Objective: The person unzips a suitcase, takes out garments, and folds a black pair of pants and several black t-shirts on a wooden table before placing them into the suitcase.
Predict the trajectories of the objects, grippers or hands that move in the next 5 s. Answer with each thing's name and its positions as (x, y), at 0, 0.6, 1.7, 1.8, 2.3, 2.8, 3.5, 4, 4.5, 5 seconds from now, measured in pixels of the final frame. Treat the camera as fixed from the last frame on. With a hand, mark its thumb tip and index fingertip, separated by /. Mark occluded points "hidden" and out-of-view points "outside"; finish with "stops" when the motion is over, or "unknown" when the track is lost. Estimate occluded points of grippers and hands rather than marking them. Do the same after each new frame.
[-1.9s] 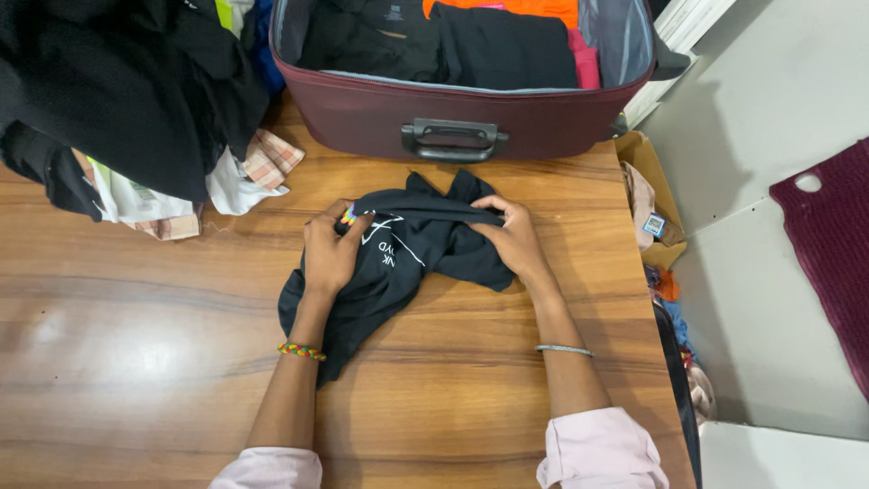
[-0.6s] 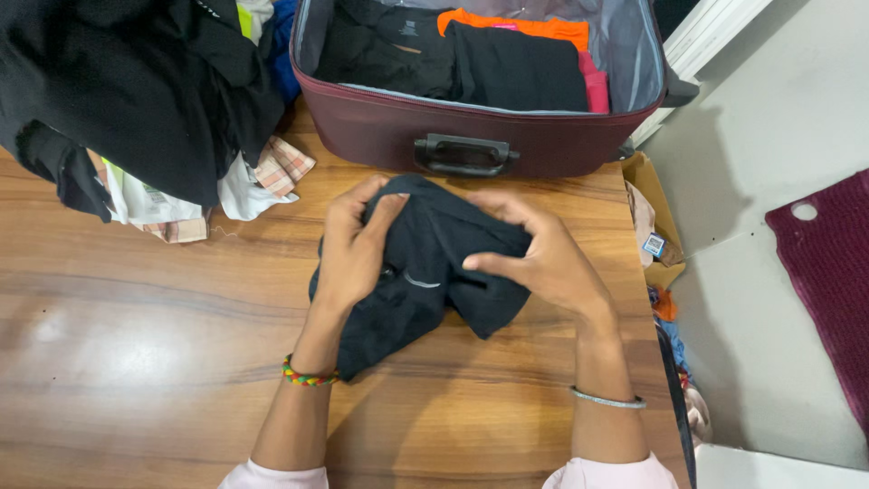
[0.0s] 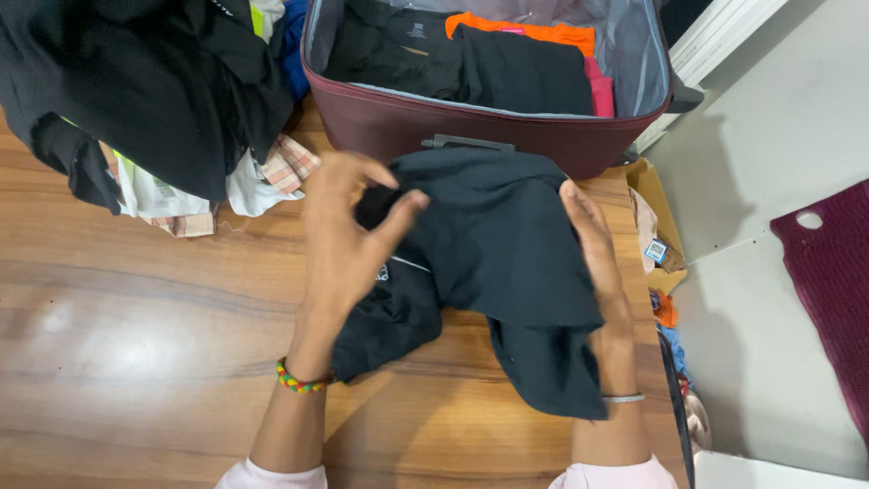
black Pink Floyd t-shirt: (468, 258) (473, 260) (490, 255) (488, 252) (468, 242) (442, 260) (467, 209) (447, 318) (464, 320) (456, 325)
left hand: (422, 201)/(391, 183) (486, 277)/(490, 242) (384, 214)/(406, 175) (355, 203)/(371, 167) (363, 201)/(378, 164) (368, 228)/(359, 195) (179, 120)/(185, 77) (265, 393)/(262, 359) (374, 293)/(359, 238) (370, 303)/(338, 246)
right hand: (571, 189)/(549, 183) (534, 224)/(525, 163) (598, 202)/(577, 186) (632, 196)/(606, 184) (567, 213)/(572, 182) (547, 205)/(530, 193) (699, 223)/(709, 176) (568, 416)/(560, 358) (574, 290)/(593, 255) (565, 293)/(582, 255)

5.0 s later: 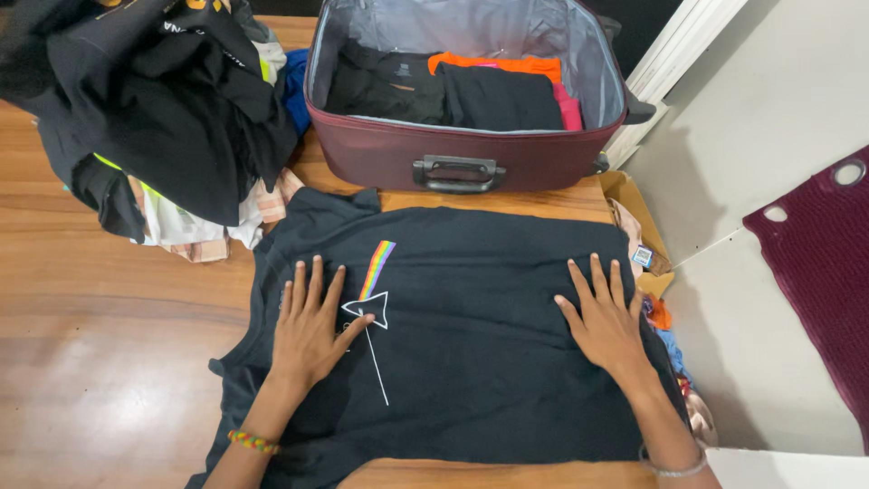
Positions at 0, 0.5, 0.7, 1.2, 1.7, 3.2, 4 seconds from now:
black Pink Floyd t-shirt: (455, 337) (446, 326) (431, 316) (427, 315) (428, 324) (431, 294) (425, 272)
left hand: (370, 319)/(337, 267) (357, 300)/(320, 253) (346, 290)/(306, 246) (366, 335)/(332, 276) (389, 405)/(364, 354) (255, 243)/(242, 226) (333, 255)/(308, 238)
right hand: (559, 300)/(573, 262) (537, 298)/(544, 258) (550, 294)/(560, 252) (555, 331)/(571, 282) (546, 403)/(554, 361) (628, 305)/(623, 287) (529, 274)/(540, 231)

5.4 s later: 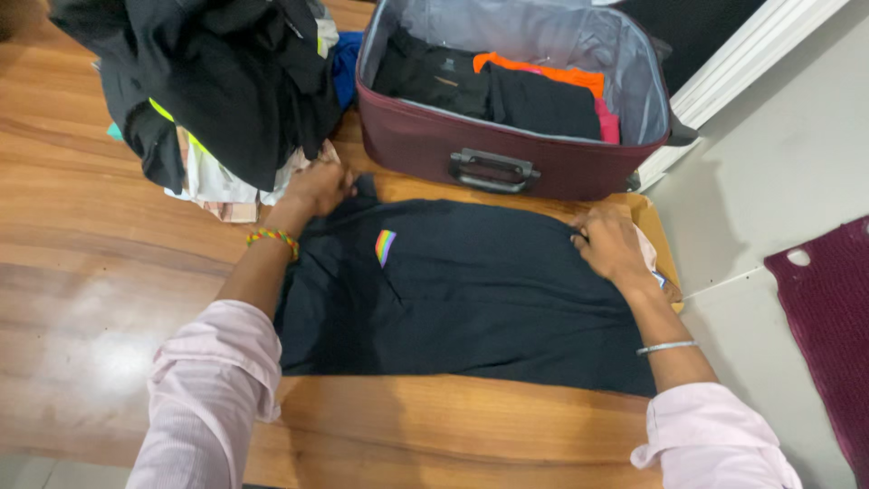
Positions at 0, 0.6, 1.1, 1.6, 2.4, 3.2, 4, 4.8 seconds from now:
black Pink Floyd t-shirt: (459, 288) (456, 304) (464, 293) (464, 293) (451, 307) (471, 280) (435, 272) (451, 283)
maroon suitcase: (512, 106) (512, 106) (505, 96) (506, 89) (508, 70) stops
left hand: (353, 192)/(346, 188) (291, 259)/(302, 238) (410, 147)/(408, 81) (417, 133)/(407, 89) (381, 262)/(371, 216) (465, 271)/(454, 218) (444, 256)/(433, 236) (426, 214)/(444, 227)
right hand: (576, 240)/(575, 225) (602, 279)/(600, 267) (574, 173)/(609, 114) (571, 159)/(605, 124) (559, 279)/(586, 241) (639, 275)/(664, 266) (550, 267)/(563, 270) (475, 228)/(470, 201)

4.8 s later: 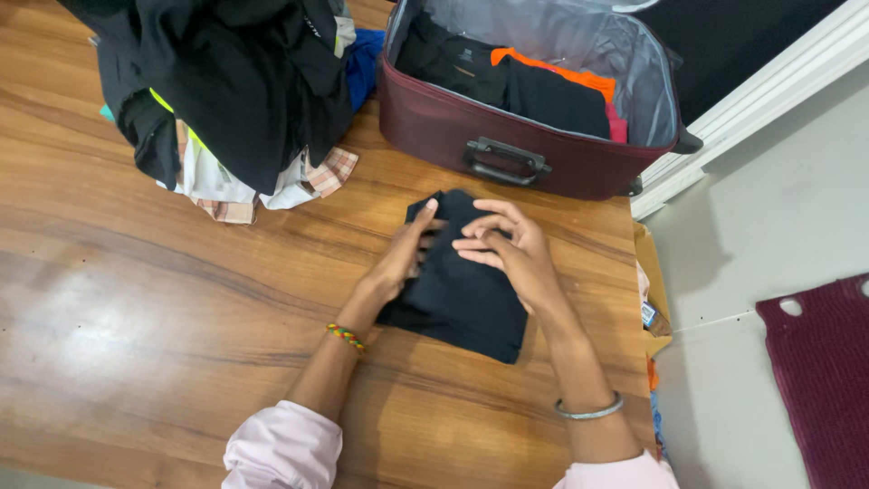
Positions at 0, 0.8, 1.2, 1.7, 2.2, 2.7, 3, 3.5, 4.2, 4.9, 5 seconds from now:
black Pink Floyd t-shirt: (459, 288) (445, 290) (534, 146) (558, 100) (552, 101) (565, 103) stops
black polo shirt with red logo and yellow print: (224, 75) (224, 75) (224, 75) (224, 75) (224, 75) (198, 46) (237, 69) (456, 267) (483, 283) (472, 278) (475, 254)
left hand: (435, 216)/(449, 232) (411, 279)/(391, 253) (455, 163)/(465, 123) (518, 92)/(511, 43) (526, 67)/(525, 51) (312, 3)/outside (380, 37)/(360, 24) (503, 276)/(488, 219) (443, 286)/(424, 299) (439, 213)/(434, 203) (447, 187)/(444, 172)
right hand: (487, 234)/(483, 206) (475, 267)/(469, 234) (597, 127)/(595, 104) (597, 129)/(616, 103) (598, 113)/(597, 112) (558, 208)/(557, 190) (543, 230)/(555, 191) (563, 287)/(566, 253) (679, 312)/(663, 270) (572, 271)/(592, 251) (585, 259)/(602, 246)

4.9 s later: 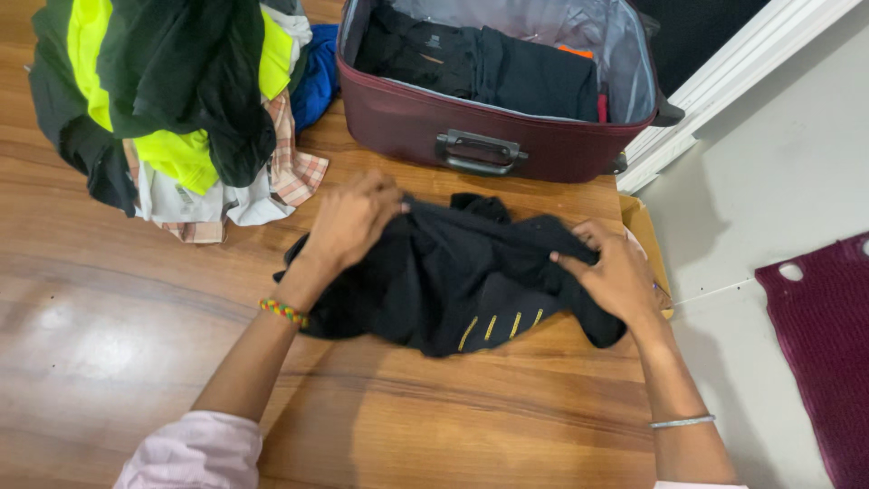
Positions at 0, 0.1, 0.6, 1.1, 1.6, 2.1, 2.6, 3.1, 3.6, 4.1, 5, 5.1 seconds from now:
black polo shirt with red logo and yellow print: (455, 274) (454, 250) (438, 309) (435, 308) (433, 312) (440, 309) (427, 316) (436, 314) (441, 310) (446, 335) (448, 321) (450, 323)
left hand: (406, 211)/(401, 201) (405, 184)/(402, 168) (410, 322)/(401, 294) (342, 315)/(332, 274) (406, 299)/(363, 248) (407, 294)/(364, 241) (358, 298)/(329, 246) (325, 251)/(302, 245) (398, 261)/(389, 246) (440, 279)/(434, 262) (398, 250)/(382, 238) (382, 276)/(370, 252)
right hand: (553, 259)/(572, 237) (564, 245)/(583, 230) (540, 306)/(556, 280) (591, 292)/(623, 274) (554, 396)/(571, 392) (558, 321)/(586, 289) (578, 305)/(610, 318) (587, 257)/(596, 244) (538, 247)/(539, 225) (499, 283)/(482, 217) (506, 257)/(517, 234) (525, 250)/(540, 240)

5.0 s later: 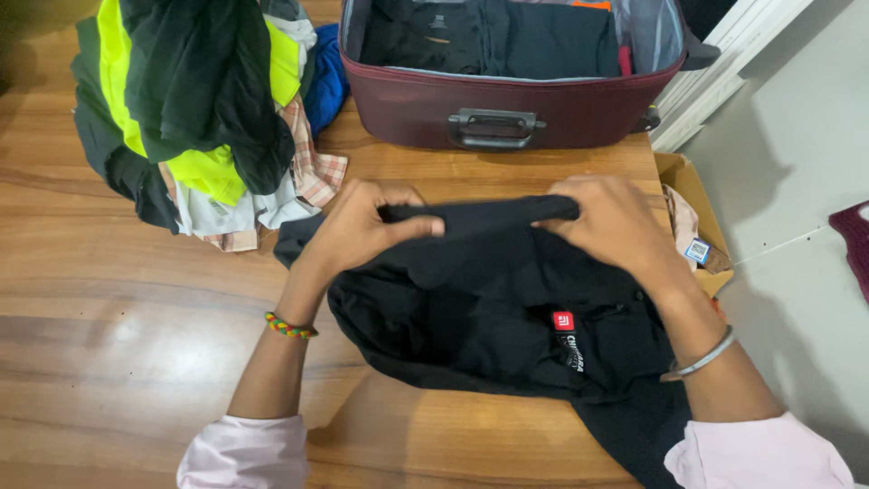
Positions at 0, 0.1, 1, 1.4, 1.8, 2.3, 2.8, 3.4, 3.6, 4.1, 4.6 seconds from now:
black polo shirt with red logo and yellow print: (489, 299) (491, 301) (471, 274) (451, 268) (440, 268) stops
left hand: (429, 232)/(413, 221) (417, 259)/(403, 237) (408, 265)/(389, 233) (368, 268)/(347, 229) (515, 269)/(522, 245) (556, 249)/(558, 241) (548, 244)/(553, 236) (551, 244)/(555, 239) (552, 242)/(555, 239) (550, 247)/(551, 242) (551, 264)/(547, 249)
right hand: (541, 228)/(551, 203) (562, 219)/(577, 206) (592, 310)/(603, 266) (588, 286)/(596, 248) (572, 275)/(583, 264) (563, 263)/(567, 252) (563, 258)/(566, 245) (561, 255)/(566, 241) (562, 253)/(565, 237) (562, 257)/(563, 245) (567, 258)/(557, 248)

